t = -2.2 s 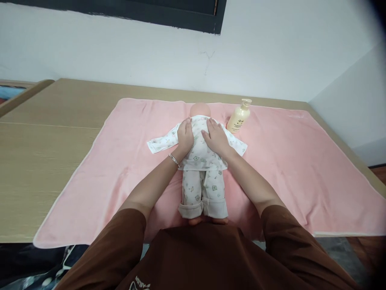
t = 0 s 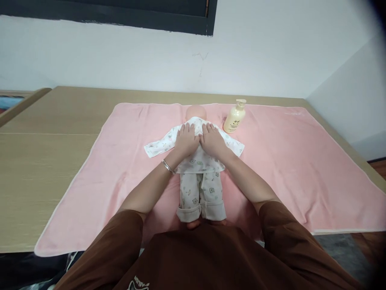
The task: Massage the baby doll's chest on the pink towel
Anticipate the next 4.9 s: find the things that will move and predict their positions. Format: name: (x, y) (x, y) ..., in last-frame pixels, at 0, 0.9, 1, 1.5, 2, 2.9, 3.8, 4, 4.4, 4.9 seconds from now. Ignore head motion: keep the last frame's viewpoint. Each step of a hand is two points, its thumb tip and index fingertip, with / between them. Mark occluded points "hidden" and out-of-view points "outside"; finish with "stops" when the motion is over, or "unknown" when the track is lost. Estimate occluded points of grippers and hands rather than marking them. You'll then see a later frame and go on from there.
left hand: (195, 136)/(193, 126) (197, 135)/(192, 127) (197, 136)/(194, 129) (194, 129)/(191, 126) (196, 133)/(192, 125) (192, 128)/(191, 126) (195, 134)/(191, 125) (192, 130)/(189, 125) (196, 135)/(191, 126) (193, 130)/(190, 125)
right hand: (200, 136)/(203, 125) (199, 128)/(203, 130) (200, 127)/(203, 129) (199, 135)/(202, 136) (199, 129)/(202, 123) (199, 130)/(201, 125) (200, 130)/(203, 124) (198, 136)/(198, 127) (201, 129)/(203, 124) (197, 131)/(200, 126)

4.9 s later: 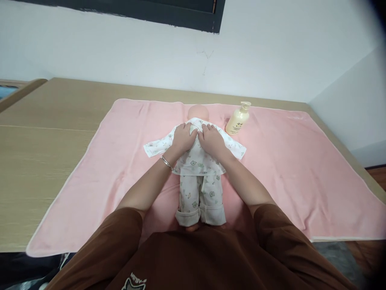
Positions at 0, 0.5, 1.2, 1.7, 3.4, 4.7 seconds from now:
right hand: (199, 131)/(202, 126) (200, 131)/(205, 123) (201, 130)/(206, 124) (202, 130)/(205, 125) (205, 137)/(203, 137) (202, 136)/(201, 128)

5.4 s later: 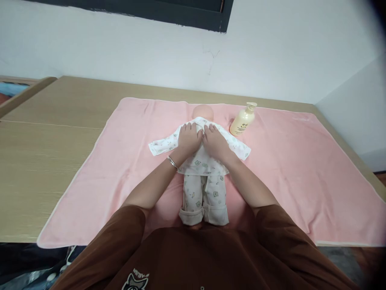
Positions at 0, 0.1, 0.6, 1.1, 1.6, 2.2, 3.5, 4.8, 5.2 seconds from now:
right hand: (206, 135)/(205, 126) (208, 130)/(208, 125) (206, 131)/(209, 121) (209, 141)/(206, 130) (206, 136)/(206, 127) (206, 134)/(209, 125) (207, 132)/(208, 125) (205, 135)/(206, 125) (206, 137)/(203, 134)

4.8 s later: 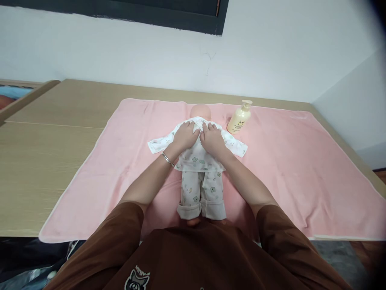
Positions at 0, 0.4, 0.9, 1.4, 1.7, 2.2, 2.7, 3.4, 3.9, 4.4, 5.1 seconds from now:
left hand: (198, 129)/(194, 124) (196, 128)/(194, 125) (199, 134)/(199, 126) (200, 134)/(197, 126) (194, 129)/(195, 128) (200, 132)/(196, 123) (197, 130)/(192, 122) (197, 131)/(195, 125) (203, 135)/(199, 126) (194, 126)/(193, 122) (177, 104)/(176, 98)
right hand: (202, 132)/(203, 123) (203, 134)/(200, 131) (203, 129)/(206, 121) (205, 129)/(204, 126) (202, 135)/(201, 125) (205, 128)/(204, 121) (202, 130)/(203, 120) (205, 128)/(207, 121) (204, 129)/(209, 120) (201, 128)/(204, 121) (196, 135)/(194, 125)

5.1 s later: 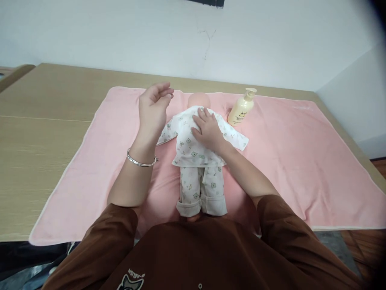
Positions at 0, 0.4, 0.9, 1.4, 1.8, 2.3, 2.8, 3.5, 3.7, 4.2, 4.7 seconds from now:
left hand: (172, 93)/(171, 86) (177, 95)/(176, 86) (188, 81)/(203, 91) (224, 71)/(234, 79) (213, 90)/(225, 88) (190, 100)/(206, 99) (198, 105)/(218, 104) (192, 101)/(203, 99) (182, 96)/(203, 89) (178, 106)/(223, 87) (174, 107)/(208, 93)
right hand: (194, 128)/(192, 117) (191, 132)/(190, 117) (236, 101)/(241, 74) (242, 102)/(245, 86) (238, 104)/(243, 85) (236, 106)/(240, 90) (204, 128)/(202, 93) (188, 153)/(190, 98) (181, 146)/(185, 95) (173, 157)/(181, 103) (175, 172)/(180, 114)

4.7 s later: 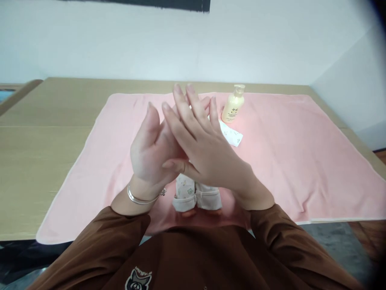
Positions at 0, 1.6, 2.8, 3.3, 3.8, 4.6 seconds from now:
baby doll in white patterned pajamas: (198, 184) (198, 184) (198, 184) (198, 184) (198, 184) (194, 150)
right hand: (160, 163)/(160, 110) (154, 223)/(125, 184) (179, 170)/(157, 96) unknown

